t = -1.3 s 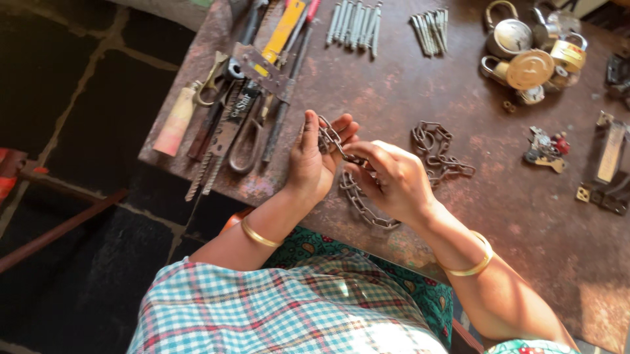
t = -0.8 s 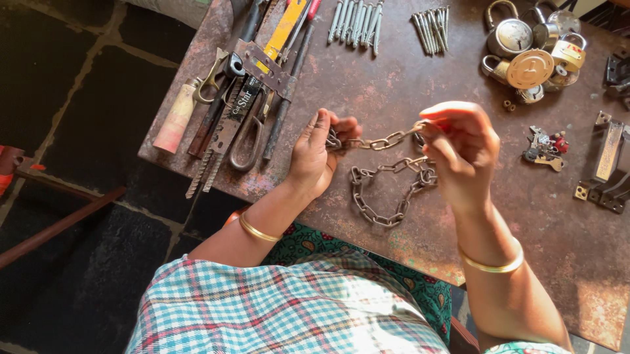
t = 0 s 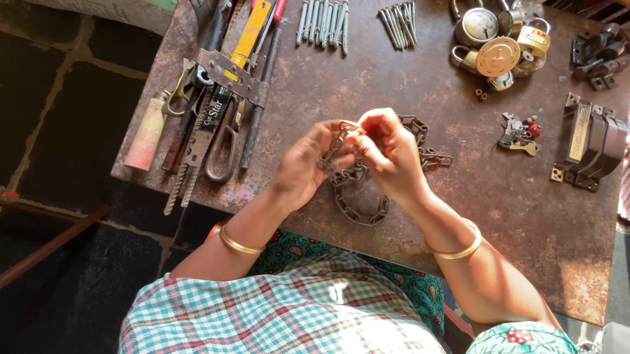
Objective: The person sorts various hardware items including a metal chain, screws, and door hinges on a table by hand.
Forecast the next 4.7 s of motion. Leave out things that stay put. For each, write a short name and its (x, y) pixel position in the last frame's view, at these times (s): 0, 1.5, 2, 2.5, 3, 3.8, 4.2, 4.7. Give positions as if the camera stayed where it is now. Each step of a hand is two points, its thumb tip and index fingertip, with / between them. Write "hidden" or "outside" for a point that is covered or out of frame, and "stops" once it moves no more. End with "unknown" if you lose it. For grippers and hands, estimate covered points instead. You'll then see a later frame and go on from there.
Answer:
rusty metal chain: (356, 177) (358, 177) (368, 163) (361, 161) (364, 168) (361, 156) (355, 159) (351, 161)
left hand: (326, 133)/(344, 132) (286, 119)/(300, 109) (296, 126)/(310, 124) (260, 102)/(272, 99) (319, 122)/(332, 127) (304, 123)/(317, 127) (295, 118)/(302, 116) (277, 111)/(289, 108)
right hand: (356, 137)/(360, 127) (323, 166)/(320, 150) (323, 166)/(324, 146) (331, 170)/(324, 137) (348, 142)/(344, 134) (330, 150)/(329, 126) (327, 159)/(321, 141) (320, 171)/(325, 142)

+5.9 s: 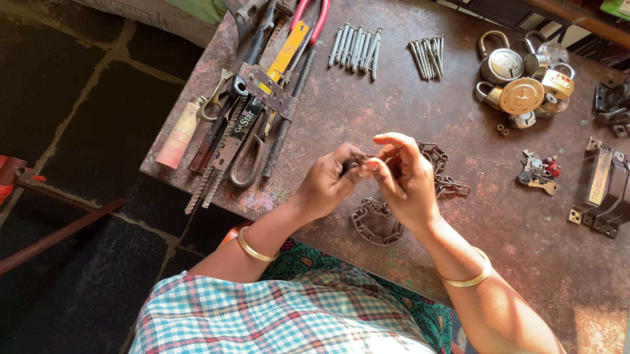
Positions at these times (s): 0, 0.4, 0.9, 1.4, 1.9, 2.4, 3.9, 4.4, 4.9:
rusty metal chain: (379, 197) (375, 180) (362, 183) (375, 181) (374, 179) (368, 178) (368, 166) (372, 157) (351, 158)
left hand: (364, 171)/(362, 167) (322, 136)/(336, 132) (286, 126)/(309, 126) (351, 146)/(340, 142) (365, 173)/(366, 161) (326, 137)/(338, 135) (343, 143)/(346, 150) (359, 157)/(359, 161) (327, 135)/(345, 137)
right hand: (370, 162)/(377, 139) (357, 178)/(357, 153) (344, 192)/(350, 157) (366, 172)/(369, 160) (377, 167)/(376, 153) (354, 183)/(347, 165) (377, 175)/(371, 171) (377, 154)/(378, 148) (362, 171)/(354, 151)

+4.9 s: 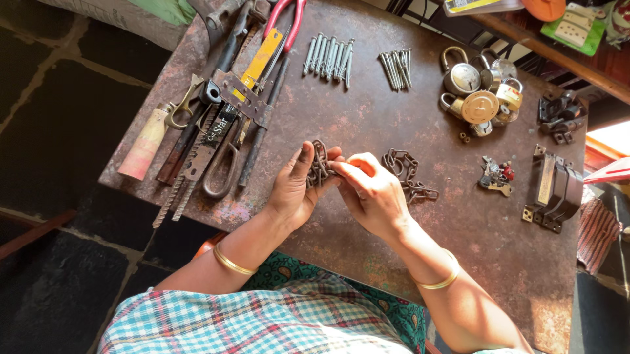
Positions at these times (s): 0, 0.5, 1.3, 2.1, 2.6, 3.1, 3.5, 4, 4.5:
rusty metal chain: (330, 169) (332, 180) (316, 182) (348, 174) (341, 159) (318, 169) (302, 170) (335, 185) (341, 184)
left hand: (305, 146)/(322, 147) (317, 158)/(323, 157) (294, 137)/(291, 140) (348, 192)/(337, 173) (336, 169)/(333, 166) (295, 149)/(311, 141) (263, 134)/(280, 136) (338, 171)/(344, 165) (353, 190)/(352, 179)
right hand: (341, 181)/(334, 162) (332, 190)/(336, 177) (329, 205)/(333, 191) (385, 185)/(368, 175) (366, 181)/(357, 160) (338, 193)/(332, 162) (338, 208)/(336, 190) (364, 193)/(357, 186) (359, 177)/(362, 164)

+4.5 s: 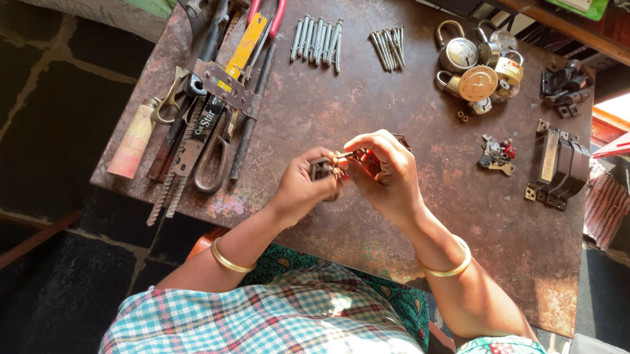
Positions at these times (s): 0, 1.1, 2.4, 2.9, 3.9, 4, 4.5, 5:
rusty metal chain: (329, 171) (309, 157) (318, 173) (305, 164) (278, 149) (281, 149) (316, 167) (313, 164)
left hand: (342, 177)/(342, 165) (288, 142)/(308, 136) (324, 176)/(334, 159) (309, 152)/(314, 145) (260, 125)/(269, 122) (269, 127)/(274, 122) (322, 165)/(330, 144) (317, 158)/(322, 146)
right hand: (347, 162)/(349, 149) (332, 185)/(314, 168) (349, 167)/(354, 157) (328, 172)/(328, 156) (332, 189)/(322, 166) (343, 184)/(329, 156) (359, 169)/(345, 139) (346, 174)/(335, 139)

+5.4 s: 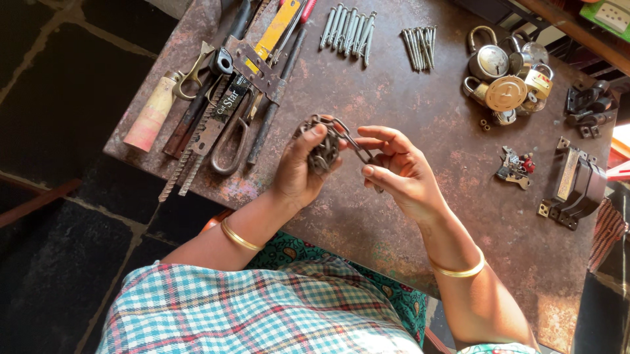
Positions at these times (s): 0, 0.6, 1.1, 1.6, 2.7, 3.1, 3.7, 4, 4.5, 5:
rusty metal chain: (325, 146) (312, 147) (332, 151) (336, 154) (354, 132) (368, 151) (352, 151) (351, 152) (352, 147) (333, 162)
left hand: (322, 128)/(330, 123) (301, 124)/(312, 127) (343, 145)/(342, 136) (339, 144)/(344, 131) (364, 147)/(357, 119) (392, 179)/(391, 99) (364, 136)/(366, 96) (334, 142)/(354, 87) (368, 162)/(372, 137) (346, 168)/(347, 155)
right hand: (367, 168)/(363, 132) (350, 183)/(338, 160) (369, 158)/(368, 139) (366, 159)/(366, 136) (399, 146)/(413, 114) (393, 153)/(402, 120) (390, 151)/(396, 119) (390, 151)/(396, 118) (389, 150)/(394, 121) (389, 152)/(392, 126)

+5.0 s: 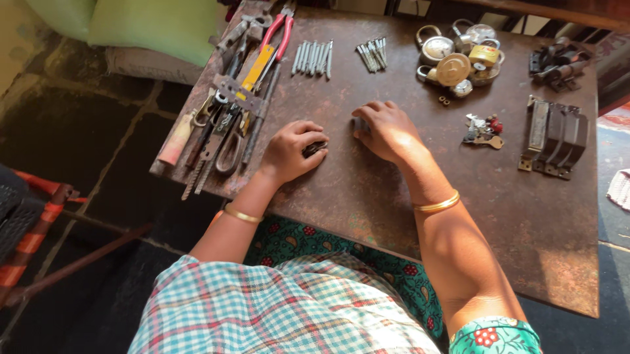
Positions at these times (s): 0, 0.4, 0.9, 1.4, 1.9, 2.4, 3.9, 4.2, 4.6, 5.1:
rusty metal chain: (311, 148) (308, 146) (303, 137) stops
bunch of thick silver screws: (312, 58) (312, 58) (312, 58) (312, 58) (312, 58) (326, 46) (307, 49) (304, 53) (299, 58) (299, 58)
left hand: (323, 152)/(322, 141) (332, 176)/(316, 111) (316, 135)/(314, 130) (324, 140)/(314, 113) (338, 69)/(296, 35) (332, 56)/(309, 32) (314, 56)/(295, 41) (343, 44)/(314, 12) (396, 191)/(400, 134) (347, 166)/(351, 140)
right hand: (358, 135)/(355, 114) (358, 135)/(355, 115) (358, 136)/(354, 116) (355, 135)/(356, 114) (345, 129)/(351, 103) (340, 129)/(347, 102) unknown

